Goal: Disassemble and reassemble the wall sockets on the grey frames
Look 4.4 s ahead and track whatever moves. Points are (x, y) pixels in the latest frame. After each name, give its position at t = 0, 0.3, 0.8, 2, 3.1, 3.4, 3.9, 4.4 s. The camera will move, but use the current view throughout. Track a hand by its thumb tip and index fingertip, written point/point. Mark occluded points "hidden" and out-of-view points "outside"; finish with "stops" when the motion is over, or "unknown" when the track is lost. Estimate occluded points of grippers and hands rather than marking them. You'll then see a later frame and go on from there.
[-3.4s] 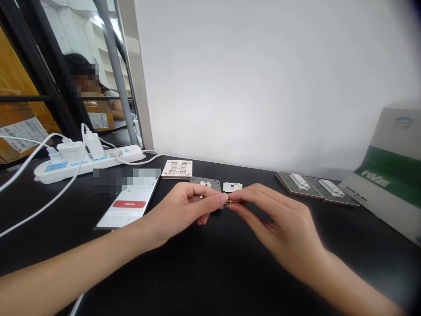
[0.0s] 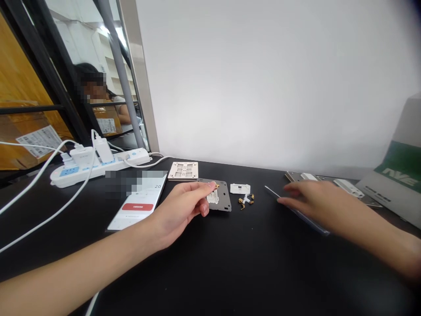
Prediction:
brass terminal with screw: (216, 185) (222, 193) (221, 181) (215, 197) (215, 199) stops
grey socket frame with white insert: (214, 195) (214, 195) (212, 195) (217, 211) (217, 212) (218, 215) stops
left hand: (218, 183)/(211, 200) (222, 187)/(218, 207) (218, 185)/(214, 181) (225, 232)/(215, 175) (228, 236)/(217, 181) stops

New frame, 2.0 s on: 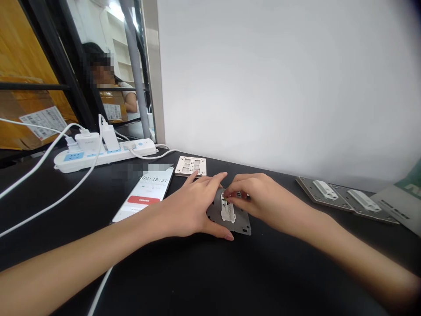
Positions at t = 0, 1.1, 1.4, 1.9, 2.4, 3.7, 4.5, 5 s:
grey socket frame with white insert: (229, 212) (229, 214) (230, 217) (231, 215) (231, 215) (229, 208) (230, 204) (236, 205)
left hand: (239, 237)/(228, 174) (243, 242)/(229, 181) (244, 247)/(231, 182) (241, 243)/(229, 180) (241, 243)/(228, 181) (238, 236)/(228, 179) (231, 226)/(226, 181) (247, 205)/(259, 198)
right hand: (233, 197)/(227, 203) (232, 198)/(229, 201) (235, 201)/(233, 201) (231, 198)/(229, 209) (237, 199)/(231, 206) (246, 200)/(238, 205) (259, 204)/(254, 210) (254, 198)/(243, 217)

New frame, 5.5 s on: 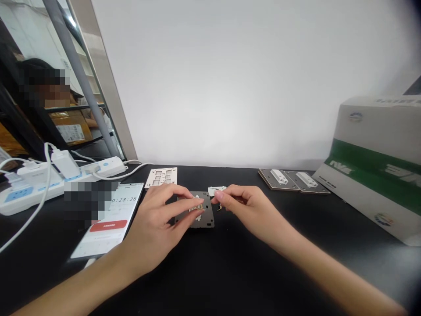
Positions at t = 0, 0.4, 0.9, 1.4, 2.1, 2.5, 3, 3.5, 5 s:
square terminal clamp with screw: (199, 207) (200, 209) (197, 209) (198, 211) (203, 214) (204, 214) (203, 216) (203, 220) (205, 215)
small brass contact piece: hidden hidden (229, 201) (228, 204) (221, 201) (214, 210) (208, 216) (207, 220) (208, 215)
left hand: (195, 208)/(204, 203) (194, 208)/(205, 205) (192, 211)/(198, 209) (194, 214)/(201, 210) (199, 216)/(208, 208) (199, 215)/(209, 207) (198, 218)/(207, 212) (198, 222)/(203, 218) (196, 215)/(201, 213)
right hand: (214, 195)/(213, 209) (202, 210)/(198, 216) (238, 195)/(231, 193) (231, 204)/(229, 207) (227, 202)/(219, 200) (215, 212)/(213, 211) (216, 220)/(208, 220) (220, 226)/(205, 223) (209, 209)/(210, 221)

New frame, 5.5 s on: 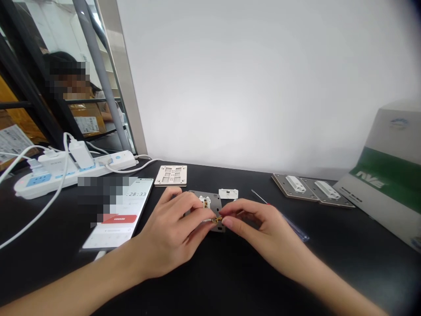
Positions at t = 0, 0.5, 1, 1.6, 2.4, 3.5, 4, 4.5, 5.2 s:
small brass contact piece: (220, 219) (218, 223) (219, 222) (218, 222) (217, 222) (234, 216) (234, 216) (234, 216) (238, 225)
left hand: (208, 217)/(214, 217) (209, 219)/(215, 219) (210, 221)/(214, 222) (209, 219)/(215, 219) (210, 220)/(215, 218) (228, 215)/(224, 211) (231, 213)/(226, 221) (237, 214)/(232, 224) (237, 223)/(234, 231)
right hand: (223, 218)/(221, 224) (221, 216)/(222, 227) (223, 214)/(224, 232) (220, 220)/(217, 222) (219, 221)/(217, 224) (248, 200)/(249, 203) (251, 199)/(250, 203) (252, 197)/(251, 200) (254, 195)/(253, 199)

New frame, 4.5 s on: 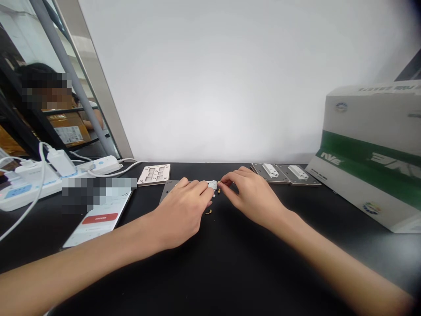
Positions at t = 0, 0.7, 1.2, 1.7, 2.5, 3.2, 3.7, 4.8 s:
small brass contact piece: (210, 212) (211, 210) (211, 211) hidden hidden (185, 203) (186, 201) hidden
left hand: (207, 200)/(204, 210) (208, 209)/(207, 216) (209, 207)/(204, 218) (203, 208)/(204, 217) (177, 194)/(179, 200) (185, 203)/(188, 203) (188, 204)/(193, 204) (189, 207)/(191, 209)
right hand: (223, 184)/(223, 188) (224, 182)/(225, 186) (225, 182)/(225, 185) (223, 182)/(224, 187) (193, 193)/(190, 199) (190, 206)/(188, 207) (192, 203)/(190, 204) (198, 210)/(186, 205)

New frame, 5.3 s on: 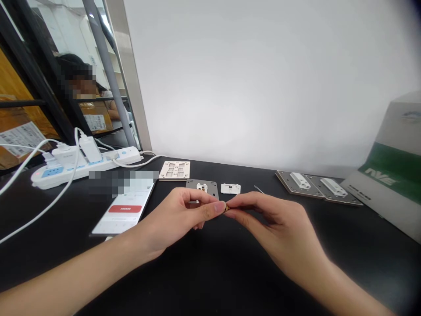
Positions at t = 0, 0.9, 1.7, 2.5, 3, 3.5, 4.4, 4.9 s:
left hand: (229, 208)/(226, 215) (227, 208)/(222, 218) (231, 205)/(227, 217) (224, 202)/(217, 222) (231, 206)/(228, 217) (228, 212)/(227, 218) (230, 208)/(228, 217) (227, 199)/(215, 225)
right hand: (229, 211)/(226, 211) (234, 216)/(226, 208) (234, 210)/(229, 203) (237, 209)/(231, 206) (237, 213)/(229, 208) (236, 212)/(229, 209) (237, 205)/(231, 209) (241, 206)/(234, 207)

